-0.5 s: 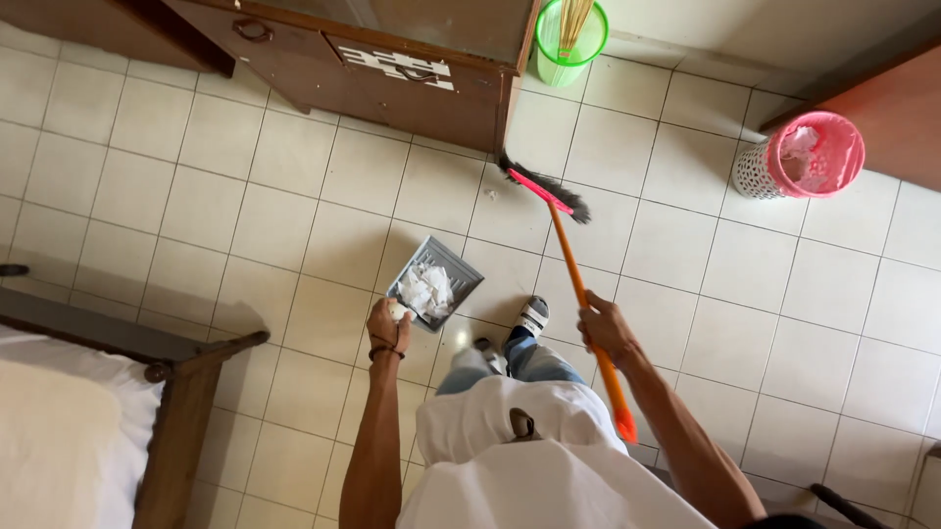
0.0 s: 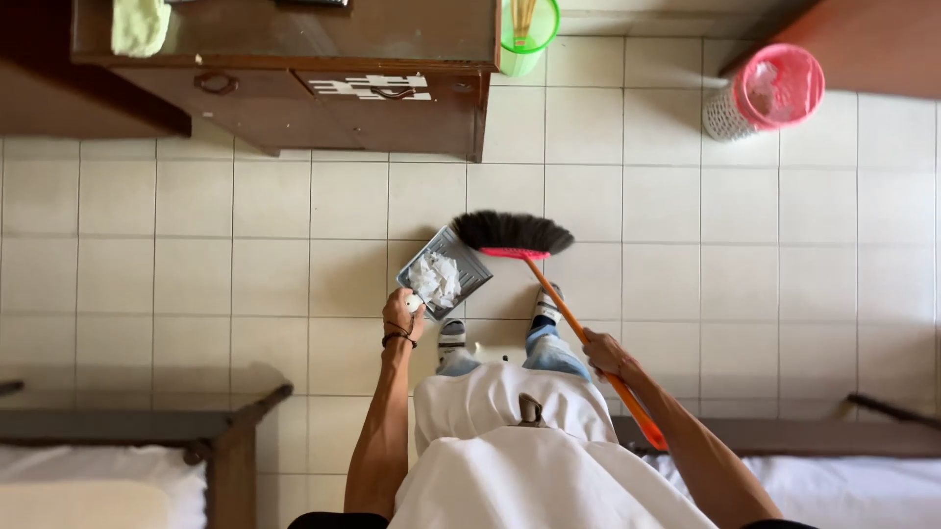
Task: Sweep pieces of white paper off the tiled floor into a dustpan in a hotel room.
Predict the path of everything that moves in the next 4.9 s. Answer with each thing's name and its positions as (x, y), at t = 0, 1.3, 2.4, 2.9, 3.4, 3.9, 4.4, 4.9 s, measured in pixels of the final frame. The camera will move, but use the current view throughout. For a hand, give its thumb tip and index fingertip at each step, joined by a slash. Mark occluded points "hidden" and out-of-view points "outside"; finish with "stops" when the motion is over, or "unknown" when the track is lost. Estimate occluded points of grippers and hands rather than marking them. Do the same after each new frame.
broom with orange handle and pink head: (559, 304) (529, 399) (521, 417) (509, 379) (530, 409) (491, 385) (506, 439) (512, 445)
grey dustpan with white handle: (444, 273) (467, 292) (440, 295) (435, 295) (426, 292) (414, 294) (420, 300) (422, 311)
pile of crumpled white paper: (435, 279) (464, 297) (430, 297) (426, 296) (416, 292) (411, 294) (410, 301) (410, 309)
left hand: (423, 304)/(410, 290) (460, 301)/(452, 284) (418, 307)/(409, 291) (417, 306)/(407, 290) (398, 311)/(388, 294) (405, 299)/(396, 283) (387, 308)/(379, 291) (389, 309)/(387, 290)
right hand: (586, 345)/(578, 336) (542, 469)/(547, 444) (540, 493)/(543, 458) (515, 428)/(516, 411) (545, 476)/(552, 445) (500, 433)/(502, 404) (510, 513)/(524, 475) (499, 491)/(512, 468)

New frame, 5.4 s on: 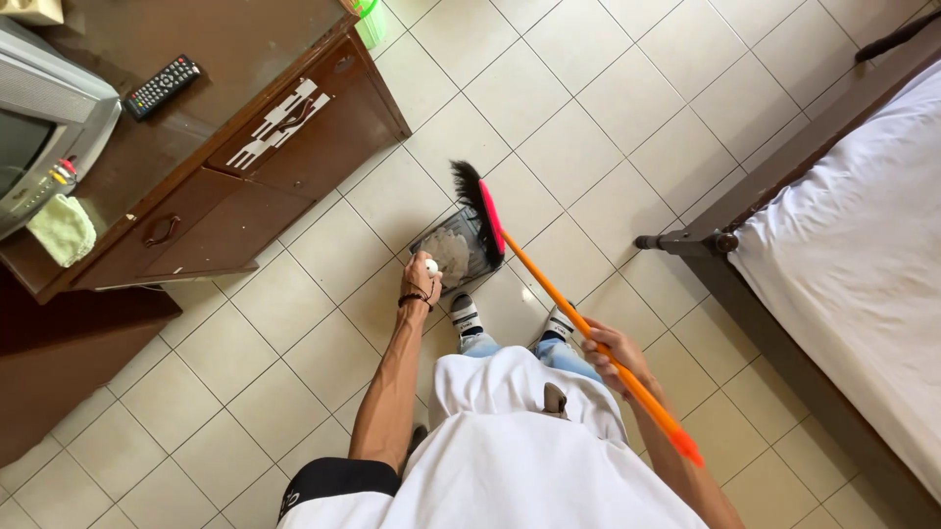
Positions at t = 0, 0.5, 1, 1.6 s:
broom with orange handle and pink head: (556, 297) (551, 277) (502, 306) (510, 301)
grey dustpan with white handle: (456, 250) (426, 264) (423, 268) (433, 273)
pile of crumpled white paper: (447, 254) (417, 269) (416, 271) (424, 277)
left hand: (439, 273)/(429, 257) (409, 286)/(395, 272) (408, 289)/(394, 275) (410, 300)/(395, 287)
right hand: (593, 331)/(580, 314) (566, 309)/(564, 293) (530, 334)/(525, 323) (522, 325)/(520, 311)

